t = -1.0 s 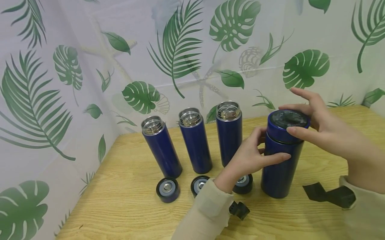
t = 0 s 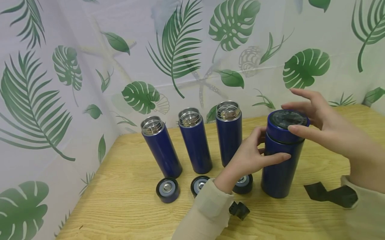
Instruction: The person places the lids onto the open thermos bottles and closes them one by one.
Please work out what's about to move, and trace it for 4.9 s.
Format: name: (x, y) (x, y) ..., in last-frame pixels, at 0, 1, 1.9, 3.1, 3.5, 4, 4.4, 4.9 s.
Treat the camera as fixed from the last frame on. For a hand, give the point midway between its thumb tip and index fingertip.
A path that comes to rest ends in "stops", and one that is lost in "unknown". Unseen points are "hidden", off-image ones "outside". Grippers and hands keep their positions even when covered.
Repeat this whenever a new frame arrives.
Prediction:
right hand: (288, 111) (287, 109) (284, 113) (284, 111) (286, 112) (282, 114) stops

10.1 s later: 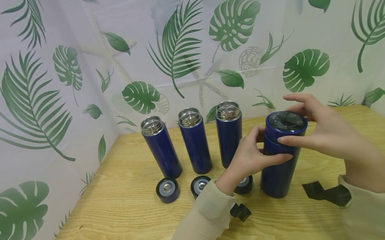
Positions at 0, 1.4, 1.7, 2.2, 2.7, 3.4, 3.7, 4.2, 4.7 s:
blue thermos bottle: (280, 167) (279, 165) (277, 165) (280, 150) (280, 143) (284, 141) stops
blue thermos lid with black top: (286, 127) (286, 125) (284, 123) (286, 113) (286, 107) (290, 104) stops
left hand: (279, 140) (279, 138) (276, 138) (262, 142) (261, 142) (261, 142) (261, 141) (257, 140) (235, 141)
right hand: (279, 119) (280, 125) (279, 123) (282, 113) (285, 106) (288, 102) (289, 102) (289, 101) (271, 120)

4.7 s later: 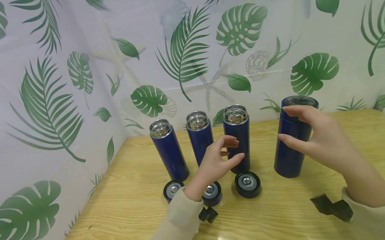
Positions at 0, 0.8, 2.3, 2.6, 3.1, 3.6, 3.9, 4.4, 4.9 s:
right hand: (280, 123) (259, 139) (248, 157) (247, 162) (245, 168) (245, 176) (246, 178) (247, 179) (249, 181)

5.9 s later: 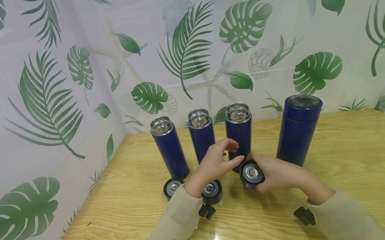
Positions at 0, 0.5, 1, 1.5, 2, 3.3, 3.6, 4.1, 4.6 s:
blue thermos lid with black top: (252, 173) (256, 163) (266, 143) (276, 119) (275, 117) (270, 117) (272, 114) (273, 104) (272, 105)
left hand: (243, 149) (241, 144) (236, 131) (233, 119) (237, 123) (237, 124) unknown
right hand: (253, 170) (254, 160) (262, 141) (271, 120) (273, 117) (263, 114) (268, 110) (267, 101) (268, 101)

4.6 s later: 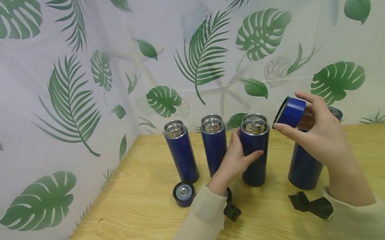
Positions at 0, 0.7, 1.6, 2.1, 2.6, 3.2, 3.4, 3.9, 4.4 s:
blue thermos lid with black top: (290, 113) (282, 116) (274, 121) (269, 124) (265, 129) (263, 132) stops
blue thermos bottle: (254, 149) (259, 164) (260, 165) stops
left hand: (252, 136) (261, 150) stops
right hand: (284, 109) (278, 114) (271, 121) (265, 124) (260, 128) (257, 132) stops

